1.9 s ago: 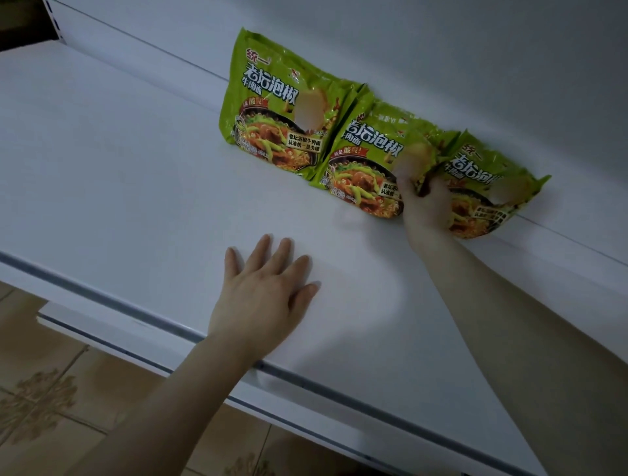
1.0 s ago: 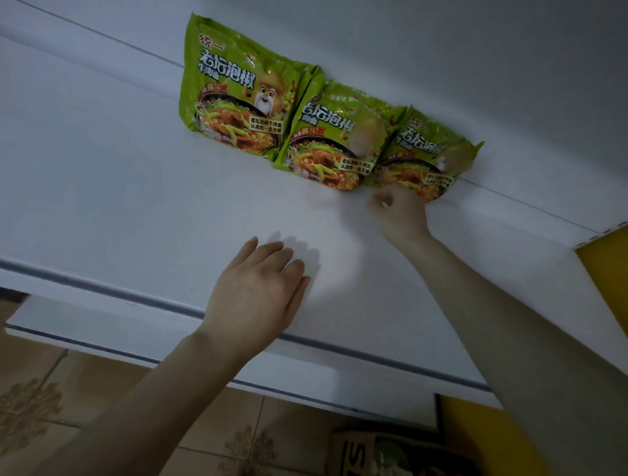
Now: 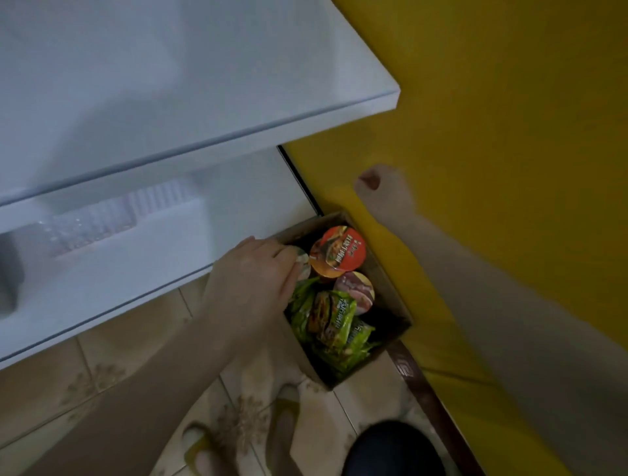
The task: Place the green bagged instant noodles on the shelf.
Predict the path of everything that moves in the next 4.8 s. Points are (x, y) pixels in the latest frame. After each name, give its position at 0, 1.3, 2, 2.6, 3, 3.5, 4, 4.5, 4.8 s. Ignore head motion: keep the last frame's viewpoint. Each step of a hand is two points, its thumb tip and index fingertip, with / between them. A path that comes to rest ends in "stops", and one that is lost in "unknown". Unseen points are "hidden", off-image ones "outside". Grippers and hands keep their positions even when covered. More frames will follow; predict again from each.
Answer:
green instant noodle bag: (351, 339) (351, 339) (351, 337) (369, 303) (369, 252) (230, 149) outside outside outside
green instant noodle bag: (330, 316) (335, 325) (334, 331) (353, 320) (350, 287) (61, 238) hidden hidden outside
left hand: (295, 258)/(286, 265) (345, 312)/(360, 291) (333, 314)/(337, 313) (344, 291)/(339, 292) (326, 251)/(314, 249) outside unknown
right hand: (357, 178)/(359, 182) (369, 322)/(374, 325) (359, 326)/(359, 332) (374, 291)/(377, 279) (374, 229)/(373, 211) (227, 99)/(222, 68) outside outside outside

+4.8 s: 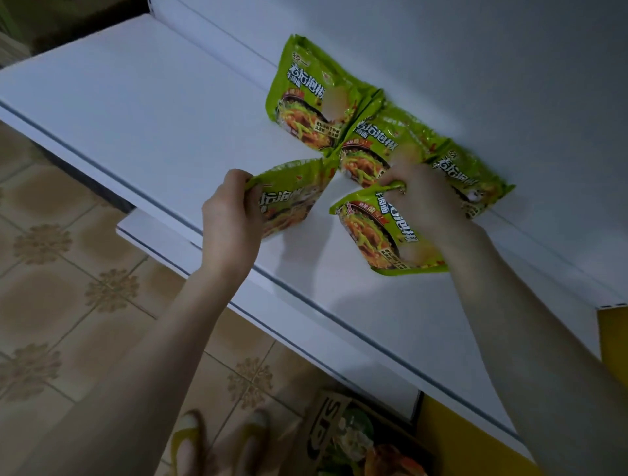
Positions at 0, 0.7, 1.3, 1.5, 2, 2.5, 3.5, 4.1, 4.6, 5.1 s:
green instant noodle bag: (391, 231) (380, 219) (443, 224) (443, 208) (442, 198) (447, 195) stops
green instant noodle bag: (289, 194) (295, 194) (337, 198) (346, 200) (347, 201) (350, 200) (316, 204) (235, 184) (276, 134) (298, 105)
left hand: (248, 181)/(249, 184) (255, 186)/(254, 185) (304, 192)/(302, 191) (315, 193)/(312, 193) (313, 193)/(309, 190) (316, 196)/(313, 194) (269, 162)/(272, 161) (189, 125)/(193, 129) (232, 187)/(221, 179) (242, 208)/(231, 196)
right hand: (386, 188)/(378, 172) (398, 228)/(404, 188) (473, 226)/(481, 199) (475, 207)/(478, 186) (473, 199)/(500, 180) (454, 203)/(480, 209) (381, 191)/(367, 189) (270, 207)/(276, 190) (302, 162)/(307, 148) (314, 129)/(325, 125)

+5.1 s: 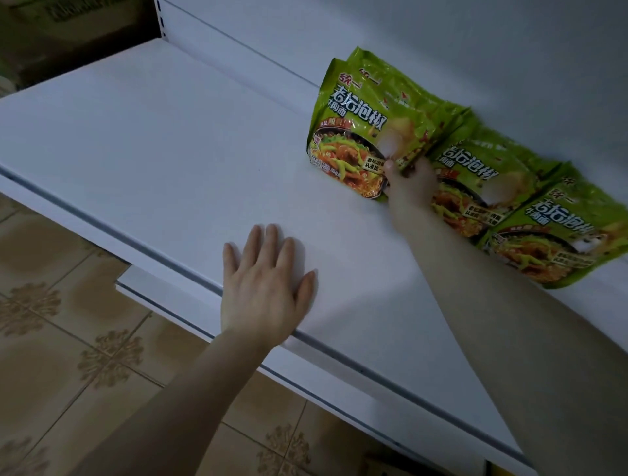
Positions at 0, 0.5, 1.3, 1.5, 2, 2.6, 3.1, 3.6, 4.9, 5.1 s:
left hand: (310, 272)/(286, 253) (308, 270)/(284, 249) (308, 270)/(284, 251) (310, 271)/(285, 248) (438, 383)/(411, 367) outside outside outside outside outside
right hand: (384, 160)/(393, 154) (396, 156)/(407, 161) (394, 165)/(401, 177) (397, 182)/(403, 190) (473, 275)/(468, 276) outside outside outside outside outside

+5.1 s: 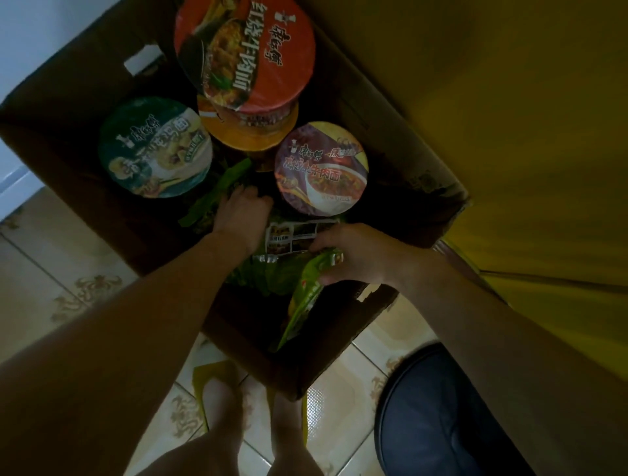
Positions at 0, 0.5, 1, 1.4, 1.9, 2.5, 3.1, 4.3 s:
green instant noodle bag: (307, 294) (299, 318) hidden hidden hidden hidden hidden hidden
green instant noodle bag: (280, 253) (292, 235) hidden hidden hidden hidden hidden hidden
left hand: (256, 217)/(260, 207) (256, 242)/(261, 234) unknown
right hand: (314, 275)/(303, 249) (327, 264)/(322, 267) unknown

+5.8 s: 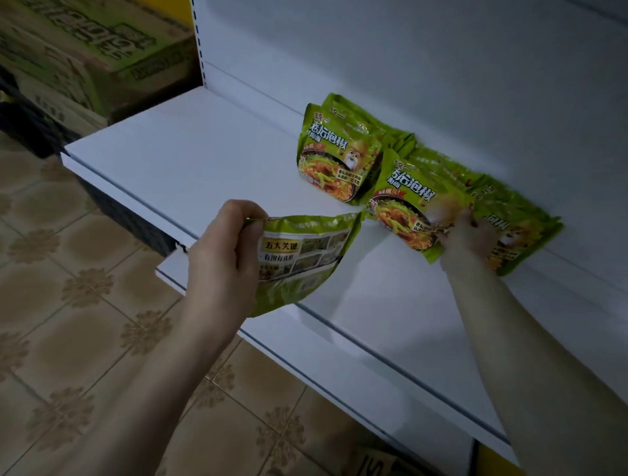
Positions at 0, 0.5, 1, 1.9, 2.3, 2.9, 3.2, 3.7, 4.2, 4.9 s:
green instant noodle bag: (299, 260) (333, 247) (344, 252) (379, 268) (406, 312) (471, 293) (507, 273) (493, 250) stops
left hand: (253, 219)/(267, 220) (294, 209)/(308, 208) (308, 213)/(320, 211) (397, 317)/(399, 301) (385, 285)/(368, 258) (432, 270)/(419, 272) (422, 306)/(400, 272) (420, 321)/(390, 290) (418, 321)/(388, 291) (410, 321)/(386, 304)

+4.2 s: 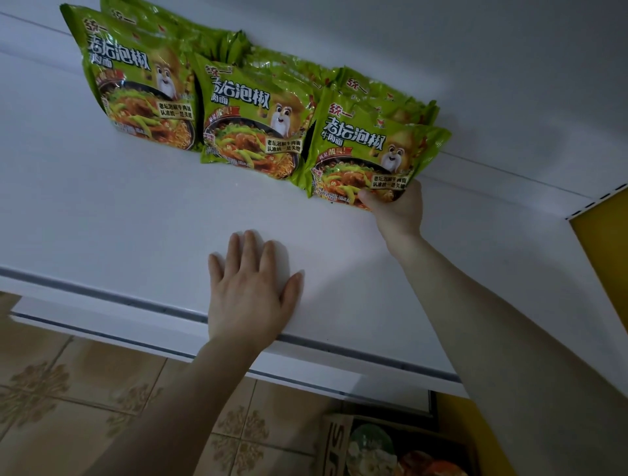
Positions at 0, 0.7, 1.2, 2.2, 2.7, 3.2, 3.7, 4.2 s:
left hand: (298, 270)/(268, 246) (293, 273)/(269, 262) (379, 392)/(362, 383) outside outside outside outside outside
right hand: (358, 191)/(385, 178) (376, 193)/(397, 200) (455, 253)/(461, 242) outside outside outside outside outside

